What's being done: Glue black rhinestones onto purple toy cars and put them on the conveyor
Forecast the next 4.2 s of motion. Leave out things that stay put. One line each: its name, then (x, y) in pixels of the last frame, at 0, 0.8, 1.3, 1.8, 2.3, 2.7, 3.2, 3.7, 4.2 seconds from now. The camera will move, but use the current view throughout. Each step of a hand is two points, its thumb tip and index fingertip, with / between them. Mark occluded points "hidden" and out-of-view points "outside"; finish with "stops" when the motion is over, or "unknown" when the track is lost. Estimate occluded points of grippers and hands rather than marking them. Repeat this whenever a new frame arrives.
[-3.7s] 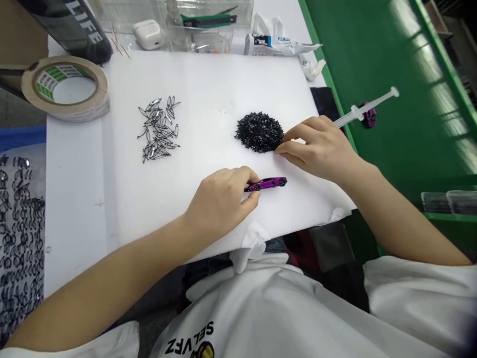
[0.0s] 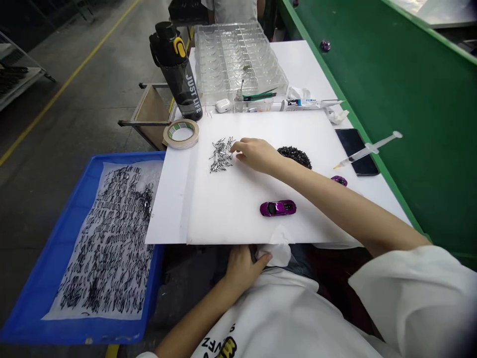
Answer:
white tissue: (276, 251) (285, 261) (283, 251) (283, 250) (281, 245) stops
small silvery black-edged piece: hidden hidden hidden (327, 240) (302, 215) (284, 198) (280, 198) (281, 201) hidden
left hand: (265, 252)/(259, 245) (304, 274)/(297, 274) (304, 265)/(296, 260) (280, 271)/(275, 279) (267, 207)/(270, 195) (278, 196)/(280, 195) (270, 200)/(273, 198) (269, 201)/(274, 199) (270, 207)/(273, 198)
right hand: (241, 155)/(232, 153) (308, 265)/(300, 269) (305, 261)/(300, 260) (336, 240)/(333, 241) (294, 196)/(290, 197) (292, 195)/(289, 195) (298, 192)/(291, 190) (300, 193)/(292, 192) (294, 205)/(290, 201)

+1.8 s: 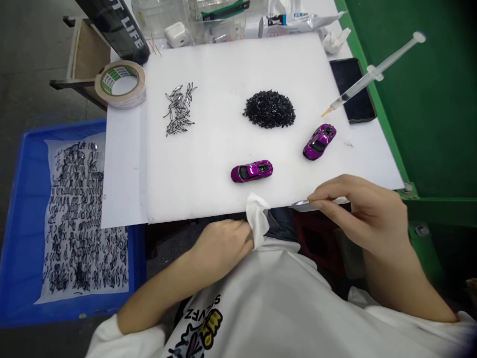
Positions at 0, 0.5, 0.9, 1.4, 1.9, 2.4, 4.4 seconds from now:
purple toy car: (320, 142) (320, 142) (320, 142) (320, 142) (320, 142) (320, 142) (258, 166)
small silvery black-edged piece: (300, 204) (272, 179) (250, 160) (247, 160) (248, 163) hidden hidden
left hand: (251, 240)/(247, 248) (235, 174)/(237, 159) (243, 157)/(245, 156) (235, 164)/(236, 161) (235, 166)/(239, 163) (239, 173)/(241, 162) (257, 171)/(271, 151)
right hand: (310, 203)/(307, 204) (262, 156)/(259, 158) (261, 154)/(258, 155) (267, 150)/(259, 149) (270, 151)/(260, 151) (264, 167)/(258, 162) unknown

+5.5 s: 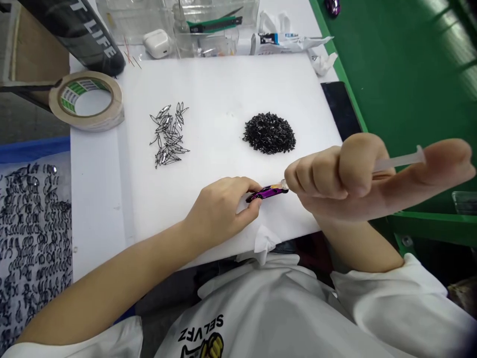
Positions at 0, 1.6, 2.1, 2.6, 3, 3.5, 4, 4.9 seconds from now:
clear glue syringe: (350, 171) hidden hidden hidden (368, 121) stops

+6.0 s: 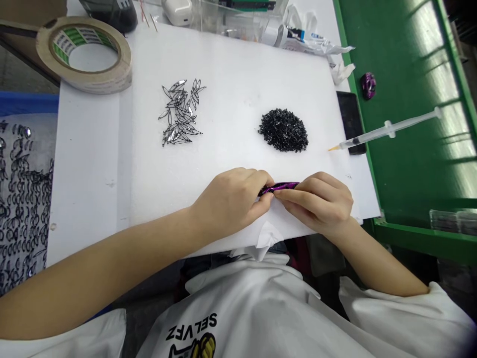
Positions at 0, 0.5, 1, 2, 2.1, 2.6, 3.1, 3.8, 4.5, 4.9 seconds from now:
purple toy car: (279, 188) (282, 197) (276, 199) (276, 199) (276, 199) (276, 199) (276, 199) (274, 193) (279, 197) (272, 199)
white tissue: (264, 240) (264, 240) (264, 240) (270, 249) (270, 250) (265, 243) (244, 240) stops
small silvery black-edged piece: hidden hidden hidden hidden hidden (293, 264) (293, 238) (293, 196) (293, 200) hidden
left hand: (269, 192)/(270, 187) (267, 204)/(274, 195) (247, 284)/(249, 283) unknown
right hand: (281, 193)/(277, 194) (268, 130)/(257, 132) (192, 118)/(186, 122) (296, 267)/(291, 269) (300, 264)/(293, 263) (303, 260)/(303, 263) (315, 214)/(315, 213) (304, 196)/(296, 191) (310, 199)/(300, 187) (308, 204)/(296, 198)

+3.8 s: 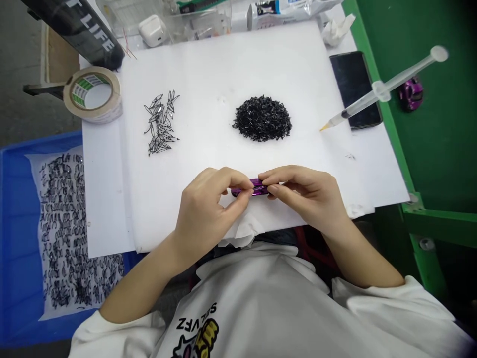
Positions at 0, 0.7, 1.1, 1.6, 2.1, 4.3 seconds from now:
purple toy car: (411, 94) (411, 94) (411, 94) (411, 94) (411, 94) (312, 198)
left hand: (243, 188)/(249, 190) (240, 192)/(248, 196) (244, 198)/(248, 189) (240, 201)/(246, 180) (240, 200)/(244, 188) (283, 202)/(318, 189)
right hand: (270, 188)/(263, 184) (274, 191)/(263, 179) (278, 196)/(260, 191) (264, 198)/(253, 180) (262, 198)/(253, 180) outside

